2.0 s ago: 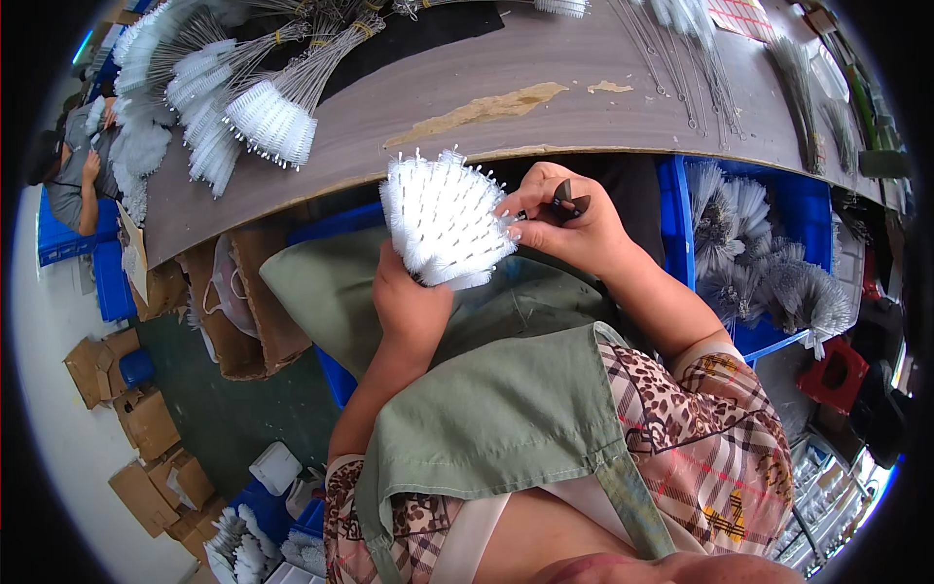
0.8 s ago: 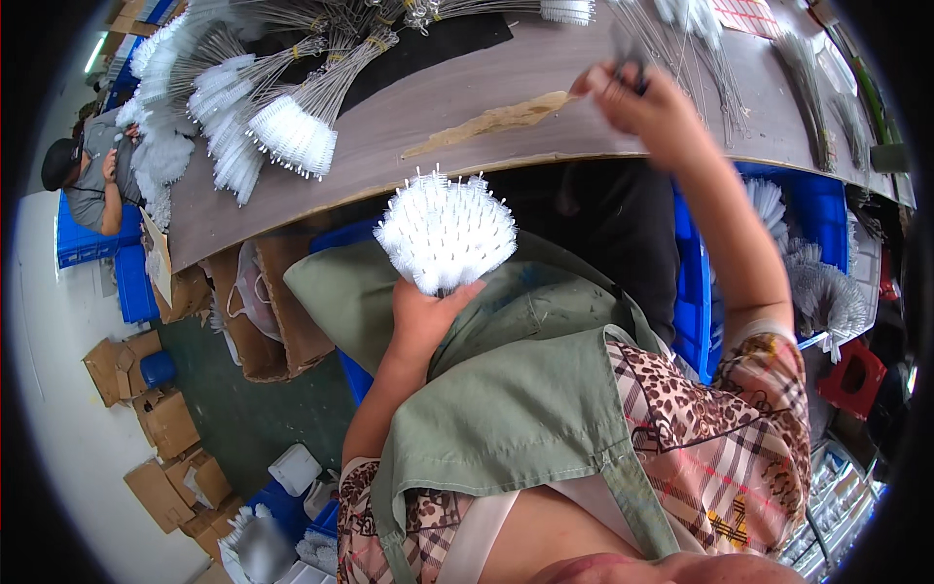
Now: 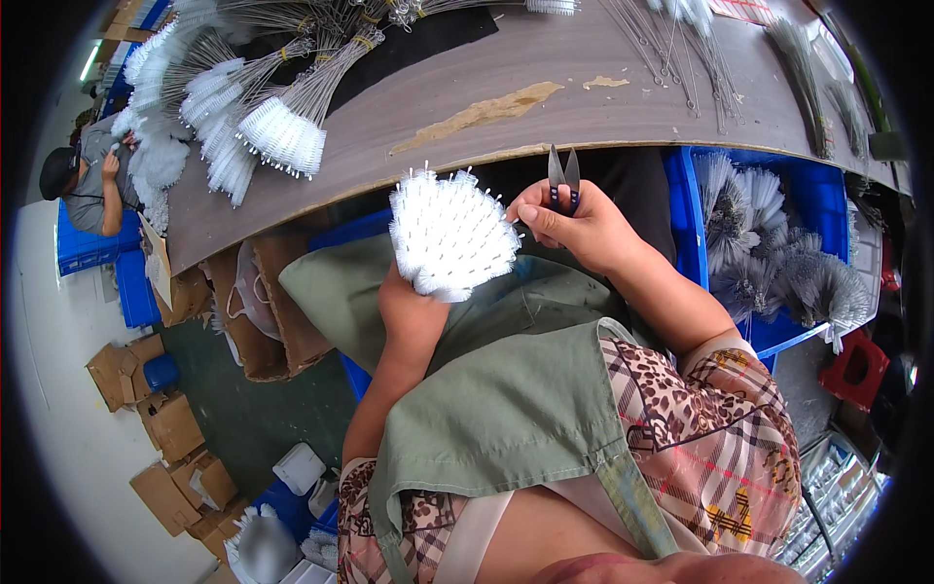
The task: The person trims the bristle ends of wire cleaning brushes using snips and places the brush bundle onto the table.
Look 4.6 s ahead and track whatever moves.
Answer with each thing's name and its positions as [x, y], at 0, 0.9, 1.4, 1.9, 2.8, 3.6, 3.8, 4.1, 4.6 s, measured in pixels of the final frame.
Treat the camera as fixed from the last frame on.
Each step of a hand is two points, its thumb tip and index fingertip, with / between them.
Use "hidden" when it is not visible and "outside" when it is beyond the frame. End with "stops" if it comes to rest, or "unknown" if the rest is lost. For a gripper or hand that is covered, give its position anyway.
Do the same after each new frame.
bundle of white wire brushes: [451, 235] [444, 230] [453, 229] [451, 226] [452, 249] [459, 253] stops
blue-handled snips: [563, 182] [559, 233] [540, 253] [536, 289] [530, 189] [513, 210] [516, 203] [525, 214] [528, 202]
left hand: [457, 268]/[433, 240] [447, 261]/[419, 236] [468, 273]/[429, 240] [454, 268]/[428, 239] [417, 283]/[400, 251] [427, 287]/[408, 256] [426, 289]/[409, 256] [428, 289]/[410, 256] [447, 279]/[407, 259]
right hand: [519, 210]/[512, 220] [513, 259]/[503, 236] [516, 267]/[503, 247] [533, 241]/[518, 224] [492, 236]/[479, 224] [481, 230]/[480, 208] [478, 237]/[480, 218] [480, 235]/[481, 219] [480, 237]/[482, 210]

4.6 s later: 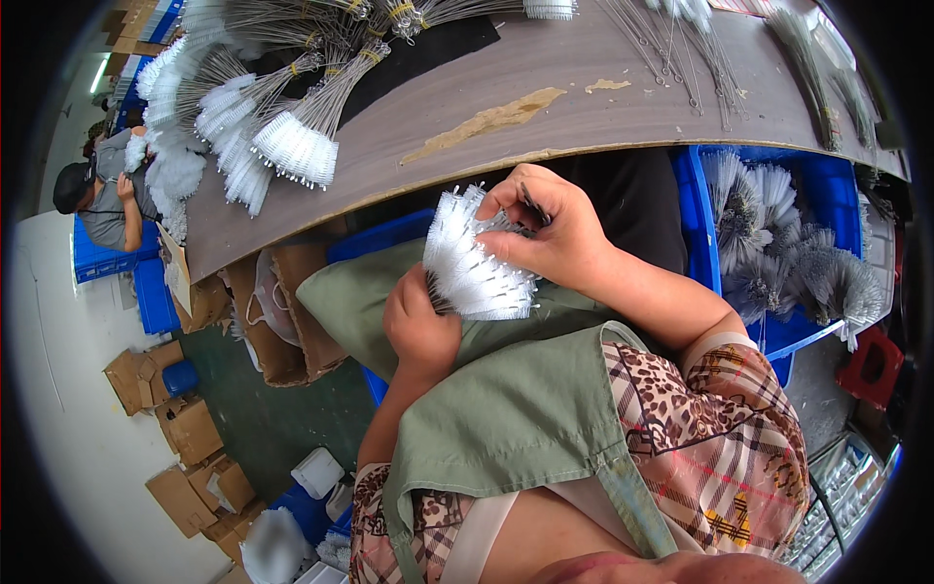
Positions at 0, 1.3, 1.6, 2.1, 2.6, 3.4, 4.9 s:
bundle of white wire brushes: [471, 260] [489, 292] [462, 275] [477, 286] [491, 279] [512, 296] [516, 299]
blue-handled snips: [533, 207] [526, 152] [527, 153] outside outside [540, 181] [533, 199]
pair of wire brushes: hidden [542, 240] [537, 242] [589, 88] outside hidden hidden
left hand: [460, 285]/[420, 265] [485, 328]/[469, 280] [499, 329]/[488, 273] [486, 353]/[474, 290] [499, 352]/[482, 292] [502, 353]/[501, 306] [504, 350]/[504, 305]
right hand: [487, 243]/[488, 217] [491, 212]/[495, 206] [483, 206]/[486, 206] [611, 15]/[603, 25] outside [520, 239]/[520, 237] [504, 254]/[505, 248]

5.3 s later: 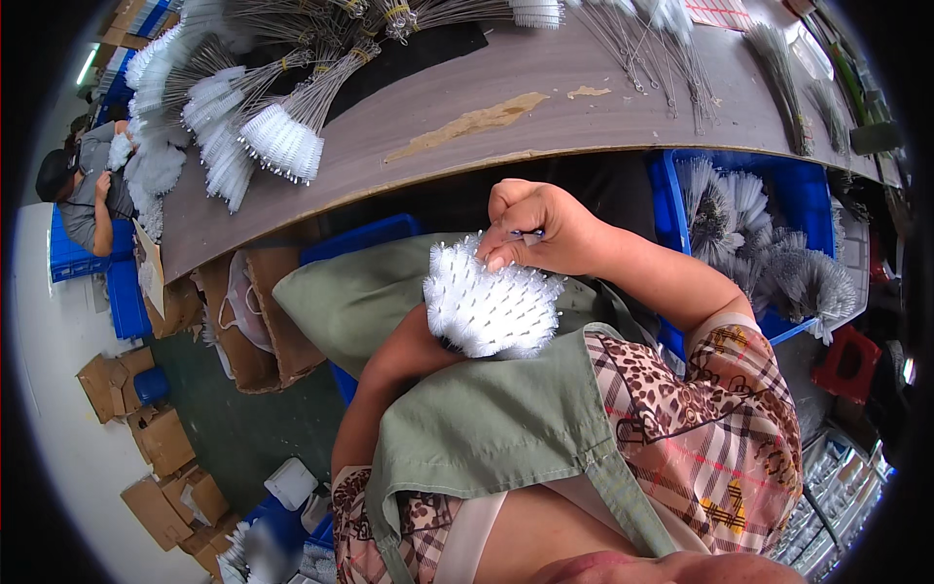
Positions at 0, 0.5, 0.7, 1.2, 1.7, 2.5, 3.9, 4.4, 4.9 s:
bundle of white wire brushes: [490, 299] [492, 297] [496, 296] [492, 300] [495, 300] [489, 277] [443, 244] [432, 238] [434, 249]
blue-handled snips: [525, 234] outside [661, 36] [540, 204] [515, 221] hidden hidden [539, 130] [511, 177]
left hand: [496, 339]/[494, 285] [472, 353]/[478, 312] [476, 350]/[480, 314] [455, 339]/[456, 296] [475, 346]/[466, 310] [474, 340]/[462, 289] [459, 308]/[438, 265] [459, 299]/[448, 257] [456, 316]/[470, 265]
right hand: [491, 275]/[480, 256] outside outside [500, 251]/[495, 235] [483, 253]/[483, 235] outside outside [522, 135]/[504, 148] [489, 193]/[472, 214]

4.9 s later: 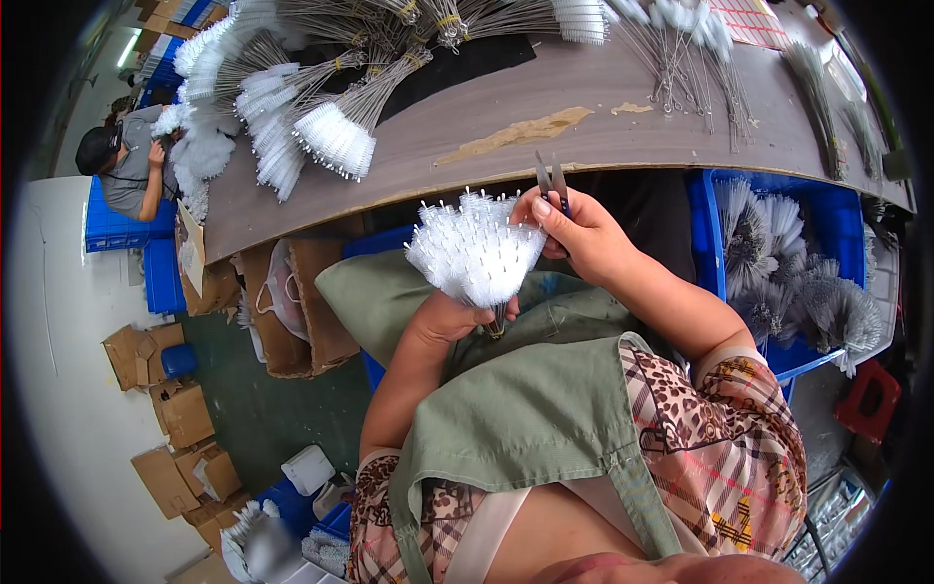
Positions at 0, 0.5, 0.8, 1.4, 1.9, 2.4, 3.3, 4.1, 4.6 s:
bundle of white wire brushes: [476, 253] [479, 255] [479, 254] [483, 261] [489, 265] [490, 264] [512, 270] [514, 279] [529, 289]
blue-handled snips: [553, 188] [561, 225] [558, 224] [573, 221] [572, 219] [574, 225] [678, 116] [566, 173] [527, 215]
left hand: [492, 318]/[509, 271] [495, 322]/[510, 277] [494, 321]/[508, 281] [498, 326]/[496, 276] [504, 332]/[506, 291] [506, 332]/[507, 289] [506, 335]/[511, 311] [492, 347]/[518, 311] [501, 342]/[524, 314]
right hand: [532, 203]/[515, 221] [534, 247]/[521, 233] [529, 238]/[537, 231] [540, 254]/[525, 230] [536, 249]/[533, 237] [538, 246]/[538, 236] [622, 132]/[616, 128] [540, 207]/[530, 195] [515, 262]/[512, 250]

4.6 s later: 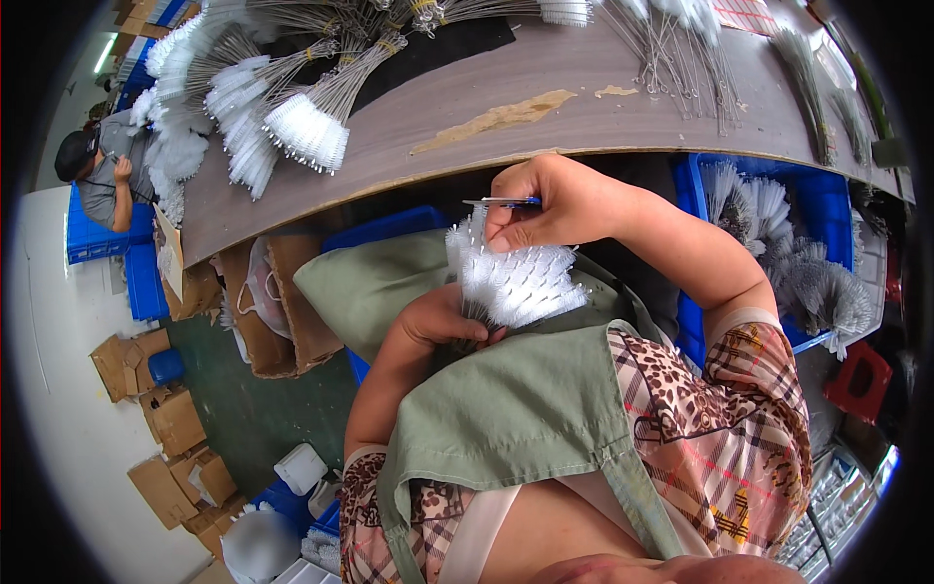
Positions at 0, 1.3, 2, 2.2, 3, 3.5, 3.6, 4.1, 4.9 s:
bundle of white wire brushes: [514, 277] [478, 213] [450, 220] [449, 223] [441, 233] [459, 232] [458, 236] [481, 247] [480, 257]
blue-handled snips: [511, 201] [570, 192] [535, 196] [537, 196] [541, 197] [538, 206] [528, 216] [547, 213] [579, 131]
left hand: [487, 334]/[509, 303] [489, 292]/[461, 237] [471, 250]/[459, 218] [470, 245]/[459, 210] [390, 227]/[421, 193] [454, 244]/[431, 219] [457, 252]/[433, 224] [446, 286]/[430, 246] [446, 310]/[427, 267]
right hand: [500, 251]/[495, 239] [522, 229]/[511, 183] [493, 250]/[476, 189] unknown

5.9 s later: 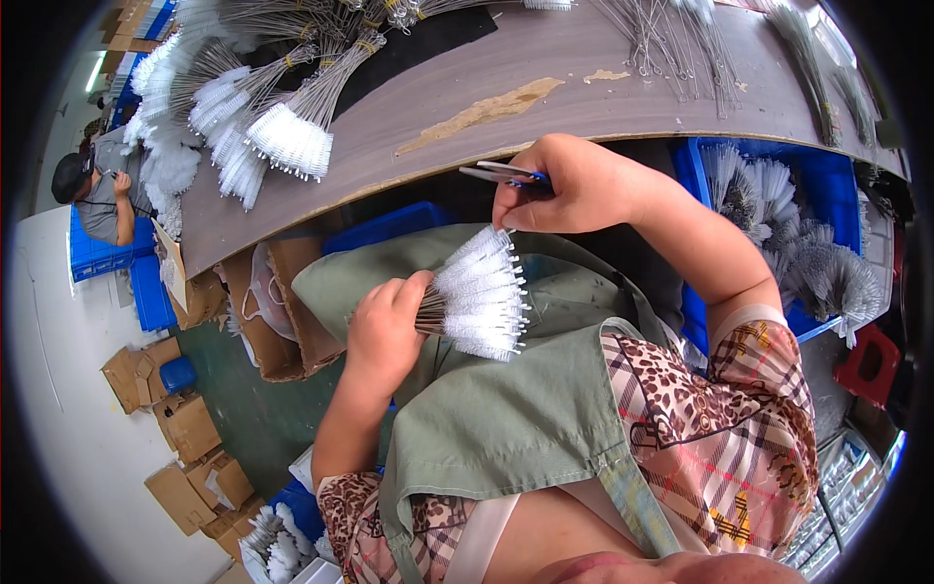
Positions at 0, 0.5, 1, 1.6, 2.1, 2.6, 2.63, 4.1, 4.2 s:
bundle of white wire brushes: [476, 295] [476, 303] [477, 306] [497, 282] [482, 232] [450, 211] [452, 211] [399, 222] [406, 228]
blue-handled snips: [514, 177] [487, 197] [556, 210] [536, 179] [524, 142] [516, 223] [507, 231] [498, 281] [495, 281]
left hand: [424, 312]/[425, 275] [411, 324]/[423, 283] [413, 316]/[423, 279] [469, 304]/[471, 264] [485, 269]/[483, 241] [478, 222]/[474, 178] [480, 224]/[468, 178] [363, 221]/[395, 173] [370, 221]/[399, 174]
right hand: [514, 221]/[507, 219] [519, 199]/[524, 192] [519, 262]/[514, 244] [497, 228]/[502, 216] [482, 180]/[482, 166] [517, 234]/[501, 232] [516, 248]/[500, 241] [509, 289]/[505, 298] [506, 290]/[503, 298]

